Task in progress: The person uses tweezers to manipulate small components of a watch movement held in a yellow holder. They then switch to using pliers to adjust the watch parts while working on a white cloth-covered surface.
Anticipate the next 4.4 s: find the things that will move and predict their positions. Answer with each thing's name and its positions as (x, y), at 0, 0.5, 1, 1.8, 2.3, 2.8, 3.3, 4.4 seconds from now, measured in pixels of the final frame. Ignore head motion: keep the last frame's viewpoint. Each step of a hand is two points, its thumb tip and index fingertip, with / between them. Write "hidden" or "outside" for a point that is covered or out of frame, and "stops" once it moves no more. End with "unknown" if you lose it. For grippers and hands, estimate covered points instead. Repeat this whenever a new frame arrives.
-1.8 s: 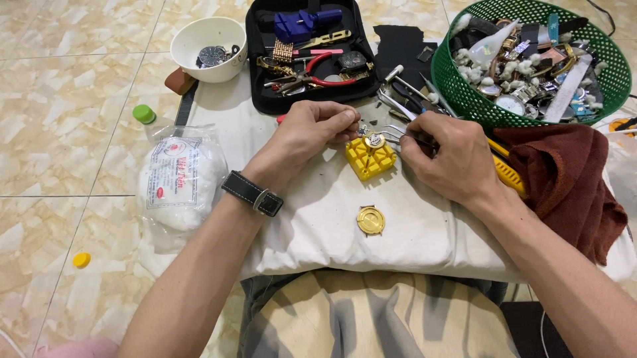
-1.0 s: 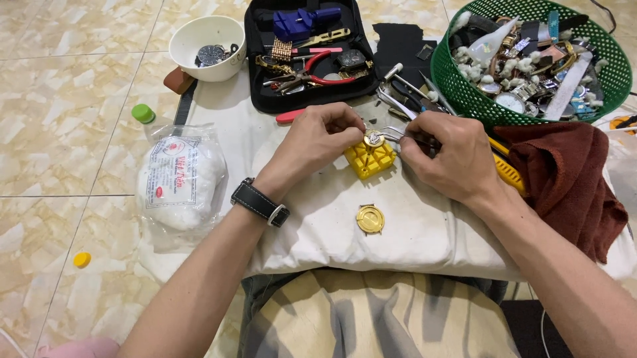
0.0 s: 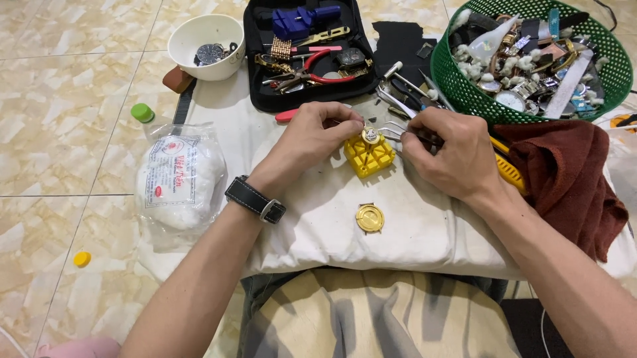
left hand: (360, 126)/(360, 126) (361, 124)/(361, 129) (362, 126)/(361, 129) (366, 133)/(364, 129) (368, 133)/(373, 127) (372, 147)/(373, 126) stops

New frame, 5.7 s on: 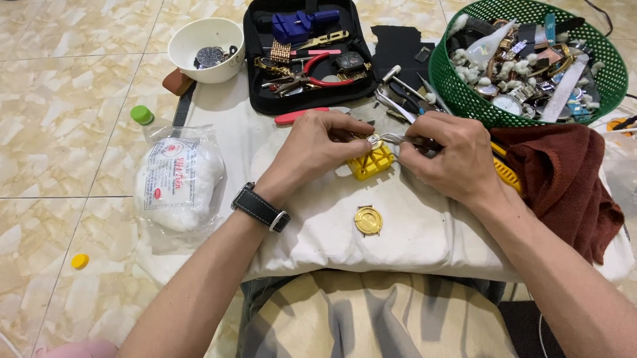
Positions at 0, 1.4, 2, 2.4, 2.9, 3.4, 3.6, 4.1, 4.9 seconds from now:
right hand: (402, 135)/(407, 140) (399, 137)/(407, 142) (402, 138)/(407, 144) (411, 124)/(413, 102) (445, 130)/(451, 125) (452, 136)/(458, 119) (448, 134)/(457, 118) (447, 135)/(458, 121) (448, 124)/(440, 103)

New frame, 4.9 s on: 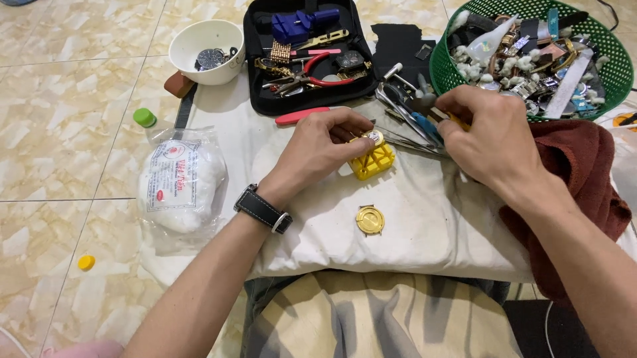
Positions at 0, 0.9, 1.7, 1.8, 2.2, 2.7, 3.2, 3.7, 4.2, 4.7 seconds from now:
yellow and black handled pliers: (458, 120) (464, 132) (438, 146) (438, 152) (437, 151) (437, 136) (430, 137) stops
yellow utility knife: (500, 166) (500, 166) (500, 166) (500, 166) (485, 190) (489, 188) hidden hidden hidden hidden
right hand: (449, 122)/(441, 100) (441, 115)/(430, 116) (417, 143)/(417, 133) (412, 142)/(408, 133) (416, 141)/(425, 130) (407, 145)/(427, 123) (415, 154)/(408, 128) (415, 152)/(402, 128) (417, 152)/(400, 129) (413, 153)/(396, 128)

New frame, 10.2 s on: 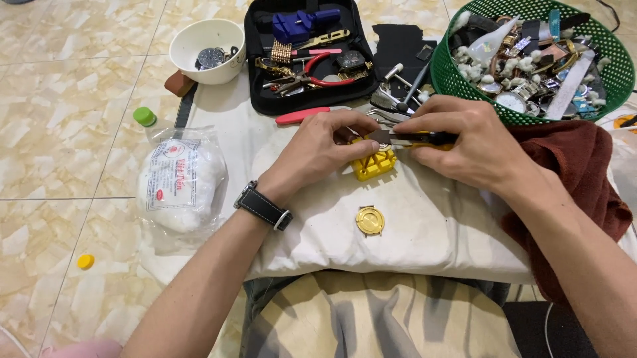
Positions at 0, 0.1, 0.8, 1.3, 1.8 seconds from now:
yellow and black handled pliers: (431, 138) (431, 138) (430, 141) (436, 136) (438, 109)
right hand: (416, 151)/(397, 131) (416, 151)/(397, 131) (418, 154)/(398, 133) (419, 145)/(409, 121) (429, 110)/(424, 84)

